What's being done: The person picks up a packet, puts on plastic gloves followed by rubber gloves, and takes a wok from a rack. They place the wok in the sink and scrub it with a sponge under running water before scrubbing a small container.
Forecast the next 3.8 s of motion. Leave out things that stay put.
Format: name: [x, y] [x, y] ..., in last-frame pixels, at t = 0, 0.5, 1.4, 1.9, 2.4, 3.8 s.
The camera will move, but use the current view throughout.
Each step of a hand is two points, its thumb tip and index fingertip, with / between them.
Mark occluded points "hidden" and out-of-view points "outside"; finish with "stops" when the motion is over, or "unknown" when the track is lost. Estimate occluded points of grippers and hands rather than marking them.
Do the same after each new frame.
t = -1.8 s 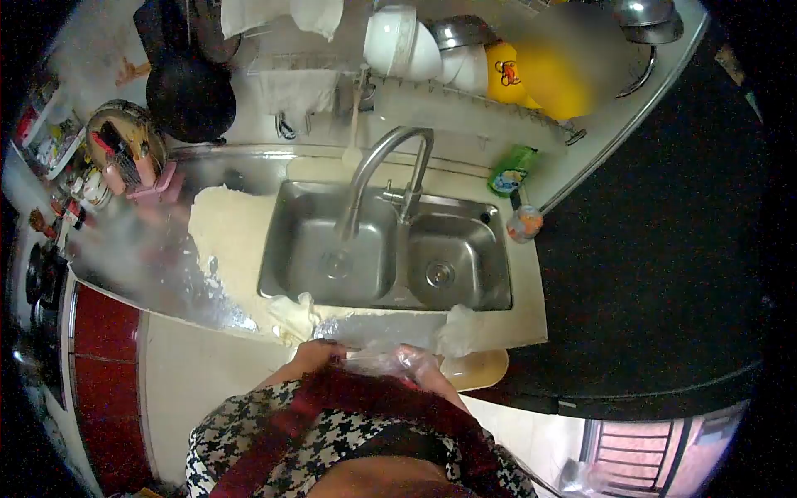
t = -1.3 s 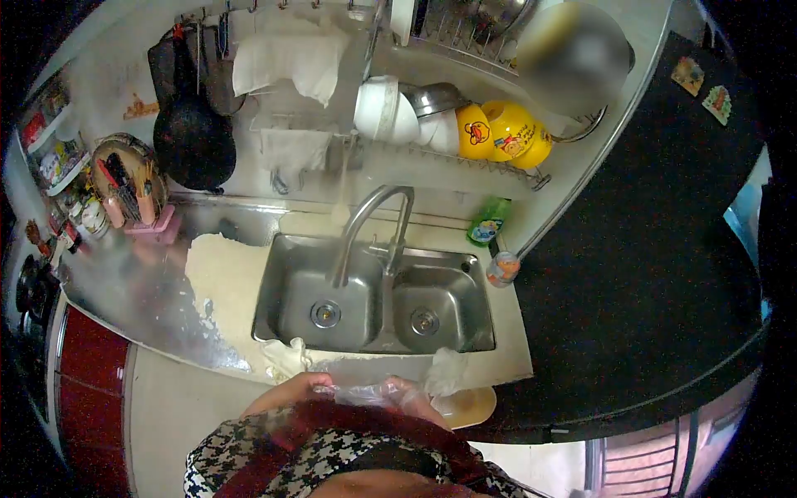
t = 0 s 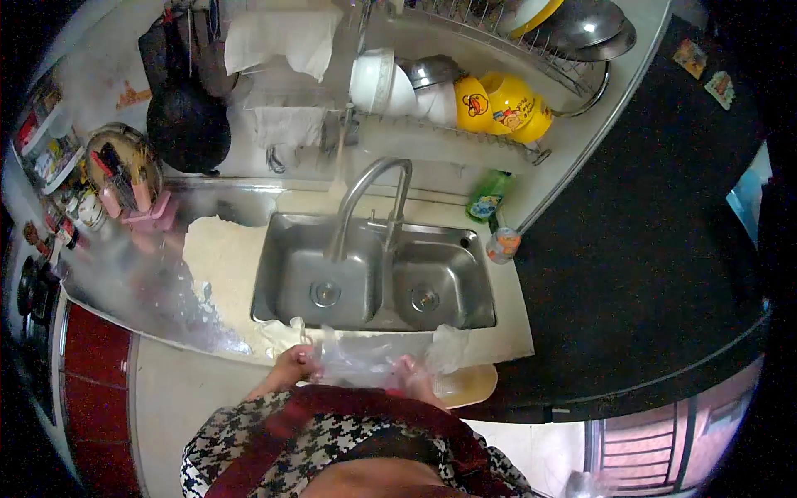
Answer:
clear plastic glove: [355, 362] [358, 363] [365, 361] [370, 363] [364, 351] [386, 329]
left hand: [312, 364]/[311, 347] [320, 362]/[316, 361] [362, 348]/[352, 337] [366, 369]/[358, 354] [381, 368]/[383, 357] [379, 343]/[388, 337]
right hand: [397, 365]/[397, 366] [397, 366]/[395, 365] [380, 361]/[387, 346] [382, 361]/[386, 357] [388, 350]/[388, 344] [371, 359]/[366, 359]

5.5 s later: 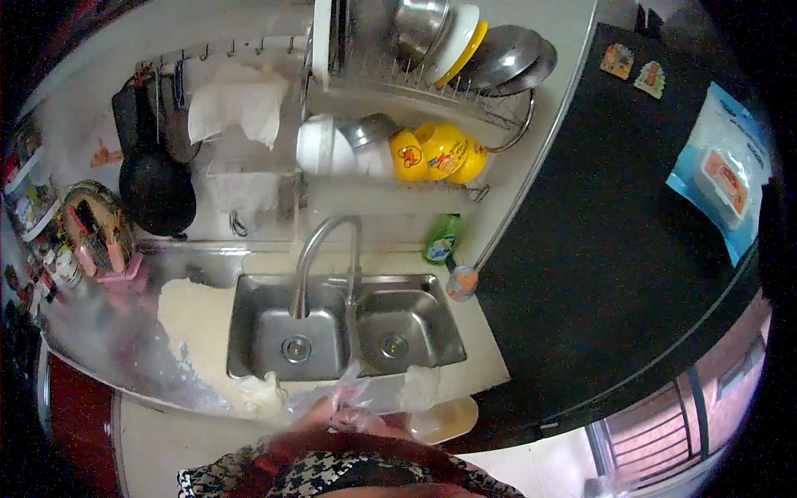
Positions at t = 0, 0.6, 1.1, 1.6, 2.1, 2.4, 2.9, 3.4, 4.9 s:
clear plastic glove: [346, 391] [341, 383] [333, 390] [338, 378] [342, 383] [343, 385] [339, 395] [338, 388] [342, 411]
left hand: [349, 414]/[350, 388] [341, 376]/[354, 384] [330, 377]/[344, 376] [317, 360]/[349, 353] [323, 362]/[355, 370] [325, 363]/[353, 367] [333, 374]/[361, 385] [307, 366]/[346, 369] [341, 401]/[348, 393]
right hand: [333, 425]/[334, 418] [341, 397]/[336, 400] [338, 406]/[334, 408] [373, 371]/[388, 356] [388, 361]/[383, 361] [388, 364]/[394, 356] [362, 377]/[362, 374] [376, 378]/[383, 366] [340, 433]/[342, 432]

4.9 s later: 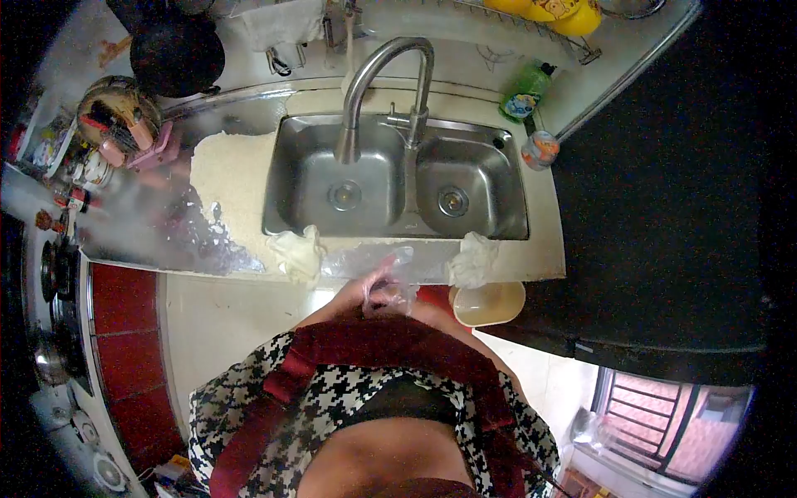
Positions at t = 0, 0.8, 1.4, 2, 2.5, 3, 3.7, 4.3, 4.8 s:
clear plastic glove: [385, 281] [365, 256] [357, 256] [362, 242] [368, 246] [362, 253] [347, 254] [337, 246] [336, 244]
left hand: [385, 271]/[394, 259] [386, 251]/[371, 218] [379, 265]/[380, 229] [384, 258]/[382, 217] [388, 261]/[393, 225] [388, 260]/[365, 217] [319, 231]/[352, 217] [297, 227]/[336, 201] [307, 222]/[331, 203]
right hand: [379, 309]/[381, 307] [366, 285]/[370, 273] [378, 279]/[385, 272] [379, 268]/[384, 256] [385, 266]/[385, 264] [372, 276]/[384, 258] [356, 274]/[360, 269] [338, 283]/[347, 272] [339, 290]/[341, 282]

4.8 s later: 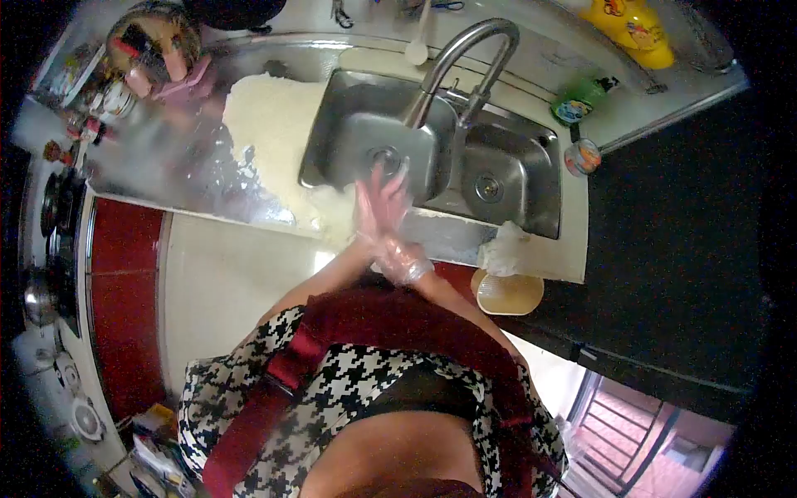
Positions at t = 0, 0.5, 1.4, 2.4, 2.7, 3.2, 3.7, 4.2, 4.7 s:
clear plastic glove: [380, 207] [349, 194] hidden hidden hidden hidden hidden hidden hidden
white rubber glove: [335, 209] [335, 209] [367, 200] [349, 217] [373, 217] [391, 221] [401, 220] [396, 219] [394, 208]
left hand: [359, 180]/[383, 165] [341, 173]/[352, 154] [303, 220]/[300, 211] [341, 200]/[346, 199] [374, 210]/[372, 215] [386, 213]/[385, 217] [391, 224]/[384, 217] [396, 231]/[400, 225] [389, 213]/[392, 208]
right hand: [372, 254]/[374, 246] [355, 265]/[356, 269] [388, 199]/[384, 196] [437, 203]/[433, 205] [368, 229]/[374, 217] [401, 226]/[397, 225] [420, 220]/[417, 218] [407, 222]/[404, 217] [378, 261]/[372, 247]

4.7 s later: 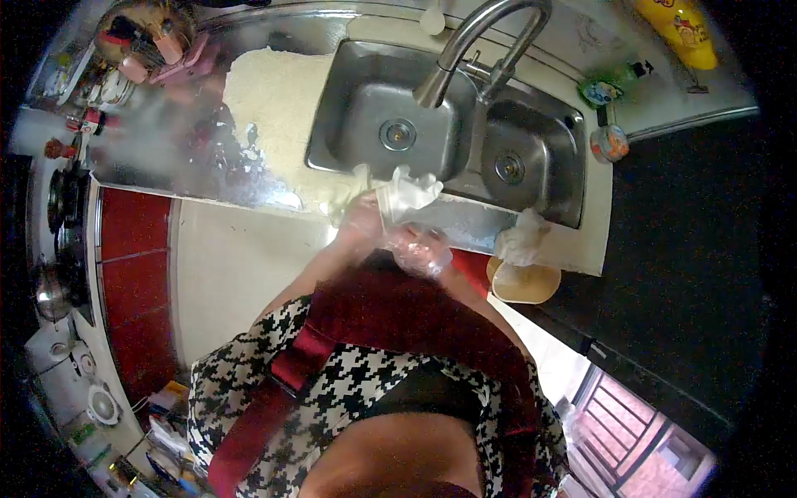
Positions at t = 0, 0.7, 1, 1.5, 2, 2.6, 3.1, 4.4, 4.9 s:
white rubber glove: [408, 194] [403, 198] [415, 198] [413, 195] [413, 188] [425, 186] [424, 213] [405, 179] [372, 175]
left hand: [403, 205]/[406, 198] [414, 215]/[413, 200] [421, 222]/[422, 209] [440, 196]/[449, 178] [399, 226]/[399, 212] [409, 222]/[404, 216] [422, 244]/[420, 233] [393, 142]/[423, 137] [353, 140]/[369, 131]
right hand: [391, 250]/[384, 235] [376, 251]/[372, 239] [395, 235]/[393, 225] [438, 198]/[435, 194] [446, 199]/[449, 190] [417, 216]/[416, 216] [395, 231]/[405, 227] [389, 232]/[396, 232] [358, 265]/[369, 261]

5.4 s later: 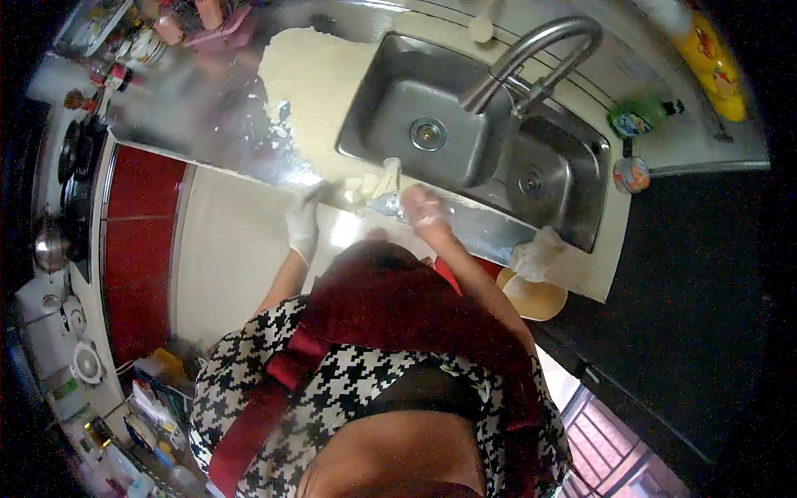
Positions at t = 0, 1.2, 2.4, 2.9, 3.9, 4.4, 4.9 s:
white rubber glove: [374, 186] [388, 175] [386, 140] [398, 169] [409, 149] [408, 145] [417, 131]
left hand: [313, 198]/[317, 183] [385, 172]/[384, 178] [382, 144]/[385, 148] [397, 151]/[401, 157] [410, 209]/[408, 209] [411, 216]/[412, 220] [414, 213]/[411, 214]
right hand: [399, 216]/[407, 209] [389, 182]/[398, 158] [414, 133]/[414, 131] [409, 162]/[409, 161] [421, 149]/[411, 145] [432, 141]/[422, 144] [424, 114]/[418, 105]

